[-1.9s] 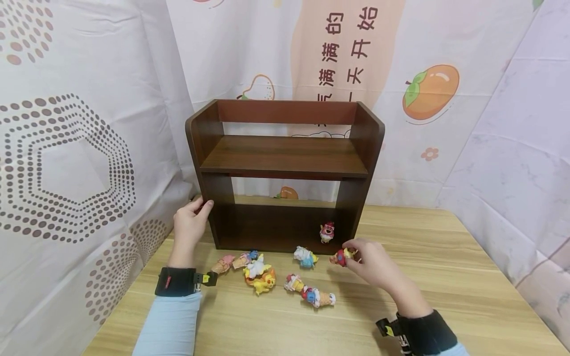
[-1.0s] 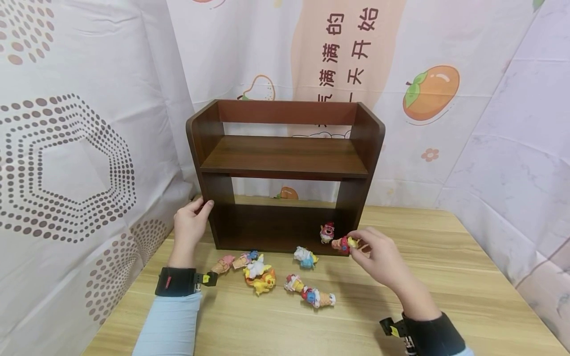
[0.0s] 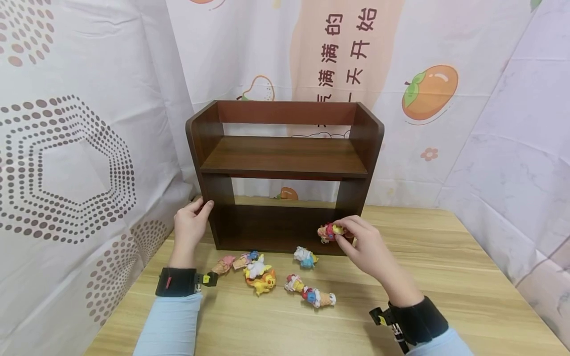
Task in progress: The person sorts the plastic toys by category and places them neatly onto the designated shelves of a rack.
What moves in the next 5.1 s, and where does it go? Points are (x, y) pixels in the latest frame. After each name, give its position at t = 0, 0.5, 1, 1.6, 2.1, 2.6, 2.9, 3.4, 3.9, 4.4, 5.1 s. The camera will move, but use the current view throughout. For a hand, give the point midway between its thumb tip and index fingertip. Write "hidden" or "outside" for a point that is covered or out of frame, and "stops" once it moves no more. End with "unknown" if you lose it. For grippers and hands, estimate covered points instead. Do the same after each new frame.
red and yellow alien figurine: (330, 232) (322, 223) (320, 221) (314, 220) (309, 222) (307, 226) (307, 227) (309, 236) stops
right hand: (341, 232) (330, 223) (326, 219) (318, 217) (313, 219) (310, 222) (311, 224) (312, 225) (312, 229) (317, 236) (316, 233)

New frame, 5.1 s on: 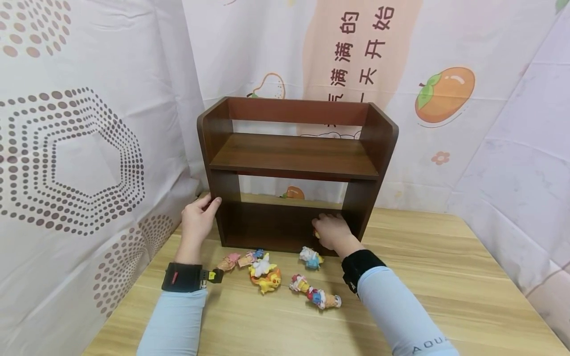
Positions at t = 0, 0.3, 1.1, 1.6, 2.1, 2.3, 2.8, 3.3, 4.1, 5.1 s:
right hand: (323, 234) (321, 235) (319, 223) (320, 222) (320, 227) (320, 227) (321, 228) (320, 230) (320, 225) (327, 236)

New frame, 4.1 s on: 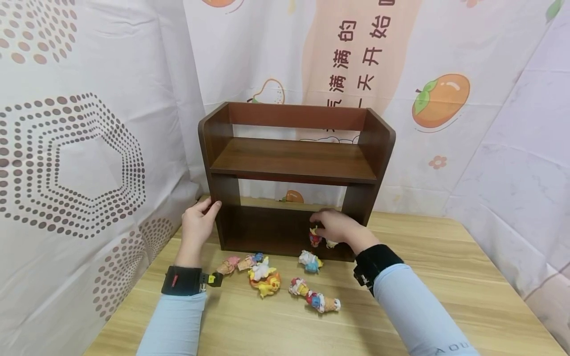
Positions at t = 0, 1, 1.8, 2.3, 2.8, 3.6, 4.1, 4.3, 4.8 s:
right hand: (319, 228) (326, 239) (322, 269) (322, 287) (324, 302) (321, 304) (321, 311) (322, 312) (325, 306)

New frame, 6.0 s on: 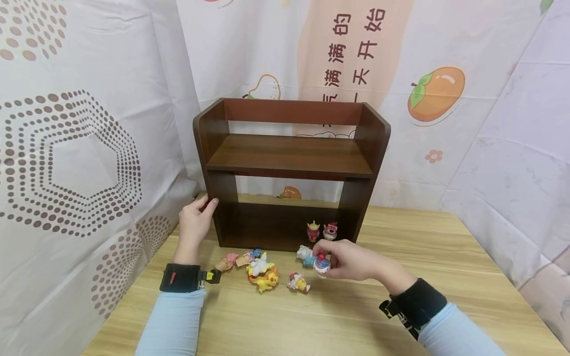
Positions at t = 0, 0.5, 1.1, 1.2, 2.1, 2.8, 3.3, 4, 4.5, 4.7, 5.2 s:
blue ice cream cone figurine with red top: (322, 264) (321, 252) (314, 234) (313, 233) (301, 222) (297, 223) (295, 226) stops
right hand: (324, 268) (323, 256) (317, 238) (316, 236) (304, 224) (298, 225) (297, 228) (298, 231) (298, 231) (299, 230) (301, 223)

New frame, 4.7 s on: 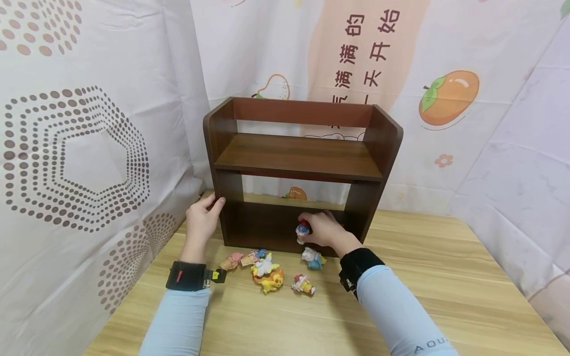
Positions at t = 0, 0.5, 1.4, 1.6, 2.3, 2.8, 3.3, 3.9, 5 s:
left hand: (223, 195) (224, 195) (224, 195) (224, 195) (224, 195) (224, 195) (224, 195) (224, 195) (211, 185)
right hand: (305, 231) (307, 225) (307, 224) (306, 225) (305, 224) (305, 225) (306, 226) (305, 227) (317, 210)

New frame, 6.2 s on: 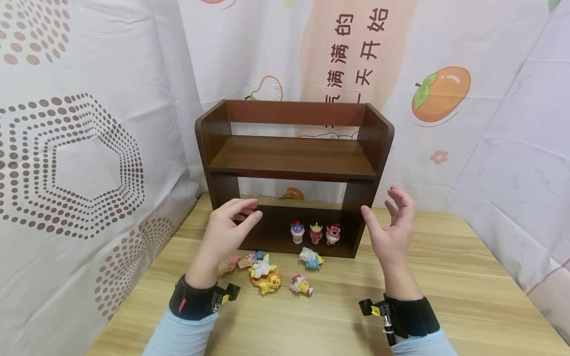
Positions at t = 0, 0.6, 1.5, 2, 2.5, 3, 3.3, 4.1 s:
left hand: (263, 210) (289, 237) (307, 272) (306, 283) (304, 289) (302, 291) (304, 291) (312, 283)
right hand: (385, 201) (381, 199) (368, 204) (368, 208) stops

